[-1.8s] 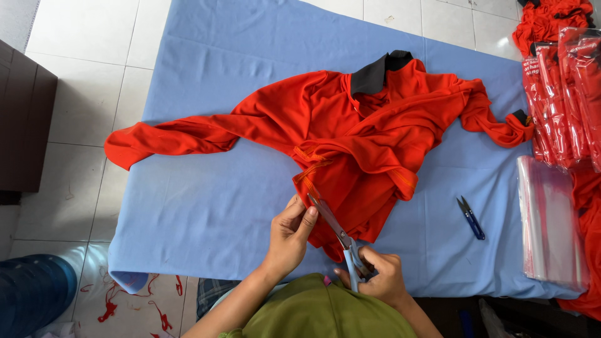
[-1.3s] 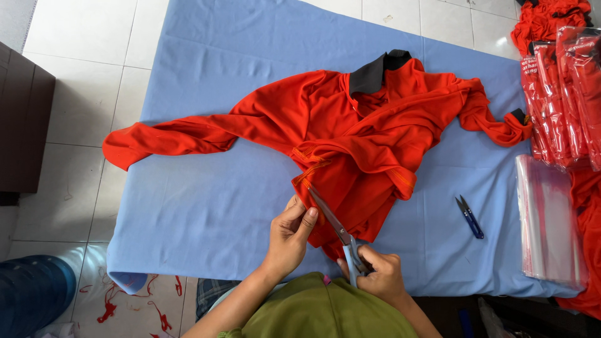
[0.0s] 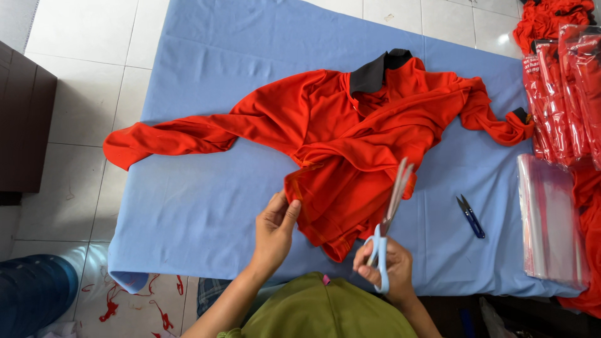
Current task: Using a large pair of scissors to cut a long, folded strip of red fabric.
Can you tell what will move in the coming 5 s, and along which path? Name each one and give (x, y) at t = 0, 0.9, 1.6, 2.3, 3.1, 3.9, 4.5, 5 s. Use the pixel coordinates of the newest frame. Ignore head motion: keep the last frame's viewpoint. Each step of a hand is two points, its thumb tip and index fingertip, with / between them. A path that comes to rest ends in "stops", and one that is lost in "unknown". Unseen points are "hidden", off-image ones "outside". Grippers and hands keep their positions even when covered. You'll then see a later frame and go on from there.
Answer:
red long-sleeved shirt with black collar: (360, 146) (356, 146) (356, 145) (353, 146) (363, 146) (360, 148) (389, 146) (399, 173)
large scissors with light blue handles: (385, 225) (394, 190) (536, 273) (336, 209) (443, 208) (478, 200) (502, 201) outside
long thin red fabric strip: hidden (351, 217) (447, 261) hidden hidden hidden (54, 212) (54, 212)
left hand: (298, 208)/(302, 192) (283, 169)/(283, 161) (268, 166)/(273, 169) (263, 164)/(266, 166) (346, 238)/(348, 233) outside (404, 225)/(404, 236) (368, 316)/(360, 293)
right hand: (358, 271)/(366, 261) (358, 226)/(374, 220) (548, 297)/(571, 279) (335, 251)/(337, 251) (411, 240)/(416, 243) (428, 219)/(446, 212) (448, 209)/(464, 210) outside

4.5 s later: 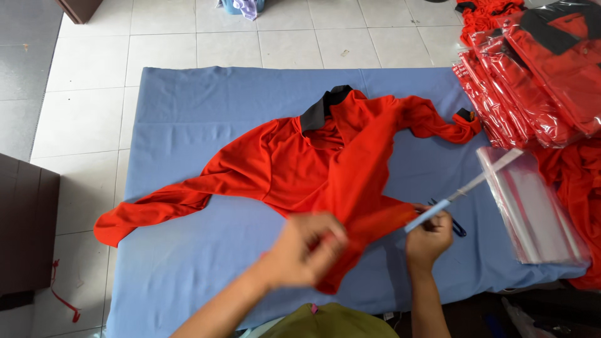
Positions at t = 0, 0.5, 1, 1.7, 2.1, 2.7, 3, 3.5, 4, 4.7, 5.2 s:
red long-sleeved shirt with black collar: (333, 174) (352, 194) (311, 168) (291, 176) (301, 178) (291, 180) (291, 182) (297, 180) (293, 178) (296, 178) (298, 179)
large scissors with light blue handles: (453, 198) (577, 233) (338, 12) (369, 214) (369, 221) (365, 228) (342, 255) (297, 213) (365, 265) (368, 323) (373, 325)
left hand: (339, 243)/(344, 253) (344, 337)/(336, 317) (296, 268)/(292, 231) (254, 259)/(266, 260) (244, 280)/(250, 278) (243, 288)/(243, 260) (270, 309)/(262, 251) (307, 304)/(299, 269) (304, 287)/(311, 276) (314, 297)/(318, 289) (318, 297)/(322, 287)
right hand: (410, 216)/(423, 214) (561, 220)/(554, 212) (306, 19)/(329, 7) (346, 260)/(359, 252) (364, 255)/(371, 248) (355, 270)/(363, 265) (335, 329)/(349, 304) (291, 253)/(300, 242) (354, 316)/(364, 296) outside outside

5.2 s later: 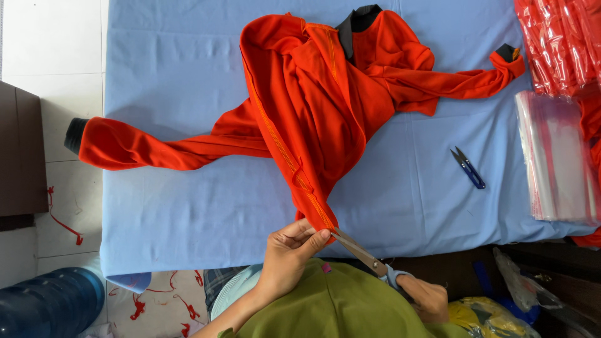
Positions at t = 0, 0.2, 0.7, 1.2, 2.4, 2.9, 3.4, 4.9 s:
right hand: (396, 295)/(396, 286) (395, 291)/(395, 287) (398, 291)/(397, 287) (414, 291)/(411, 290) (400, 287)/(403, 293) (385, 284)/(402, 288) (403, 285)/(402, 290) (397, 286)/(395, 289)

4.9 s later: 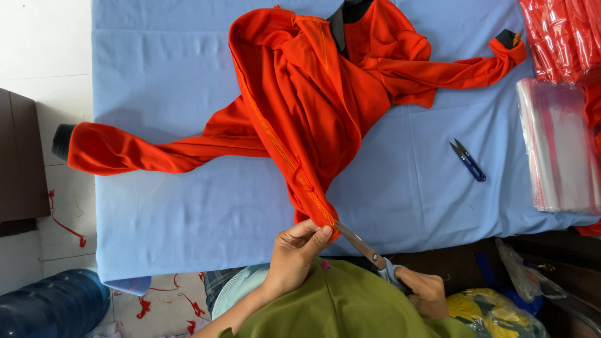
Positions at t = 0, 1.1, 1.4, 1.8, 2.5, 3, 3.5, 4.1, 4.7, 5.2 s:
large scissors with light blue handles: (377, 260) (375, 255) (374, 254) (369, 255) (367, 251) (360, 251) (357, 248) (353, 249) (351, 242) (348, 242)
left hand: (330, 235)/(337, 230) (332, 238)/(336, 230) (332, 238)/(337, 227) (329, 234)/(335, 233) (328, 234)/(334, 230) (322, 230)/(332, 228) (322, 231)/(330, 231) (316, 224)/(322, 233) (318, 225)/(323, 234) (311, 219)/(318, 223)
right hand: (396, 282)/(394, 285) (386, 281)/(390, 282) (380, 281)/(384, 276) (384, 279)/(386, 287) (380, 277)/(384, 284) (379, 275)/(378, 284) (376, 274)/(377, 283) (375, 272)/(374, 284) (372, 271)/(372, 279) (369, 268)/(366, 277)

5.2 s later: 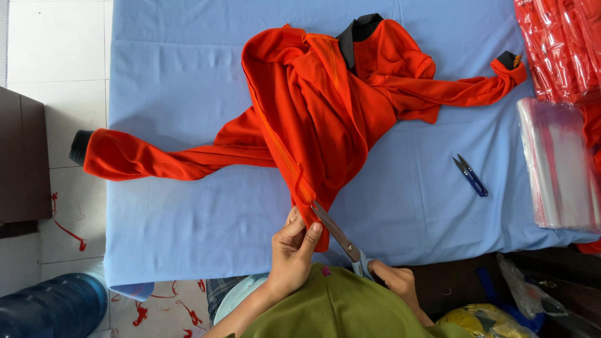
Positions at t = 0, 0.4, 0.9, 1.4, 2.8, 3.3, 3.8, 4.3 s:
large scissors with light blue handles: (353, 253) (353, 252) (397, 221) (396, 153) (365, 259) (361, 256) (360, 256) (352, 251)
left hand: (319, 228)/(326, 233) (320, 231)/(328, 232) (326, 232)/(332, 232) (329, 237)/(330, 213) (326, 233)/(331, 235) (327, 234)/(333, 231) (322, 227)/(331, 225) (323, 230)/(330, 229)
right hand: (374, 279)/(371, 288) (376, 276)/(372, 283) (365, 262)/(380, 258) (358, 186)/(370, 188) (378, 285)/(388, 294) (376, 286)/(383, 293) (376, 286)/(377, 292) (367, 279)/(375, 287)

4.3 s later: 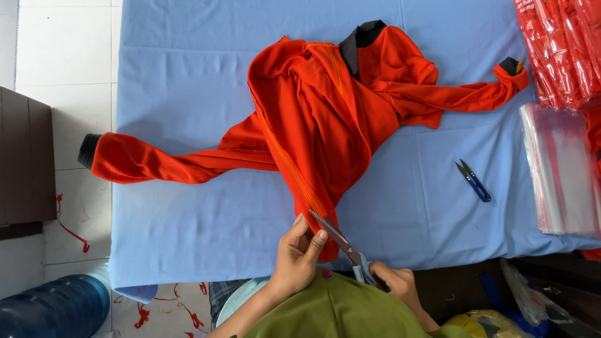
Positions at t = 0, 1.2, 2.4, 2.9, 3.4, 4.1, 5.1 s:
red long-sleeved shirt with black collar: (324, 123) (325, 126) (321, 130) (323, 130) (318, 133) (319, 136) (323, 137)
large scissors with light blue handles: (354, 255) (344, 248) (336, 242) (339, 242) (332, 240) stops
left hand: (325, 234)/(332, 233) (316, 231)/(323, 226) (309, 227)/(316, 222) (302, 218)/(309, 224) (299, 222)/(308, 219) (296, 214)/(298, 229) (299, 213)/(304, 223)
right hand: (369, 283)/(377, 292) (355, 276)/(369, 283) (343, 277)/(360, 280) (334, 275)/(352, 280) (334, 277)/(356, 279) (334, 277)/(360, 278) (324, 276)/(347, 276)

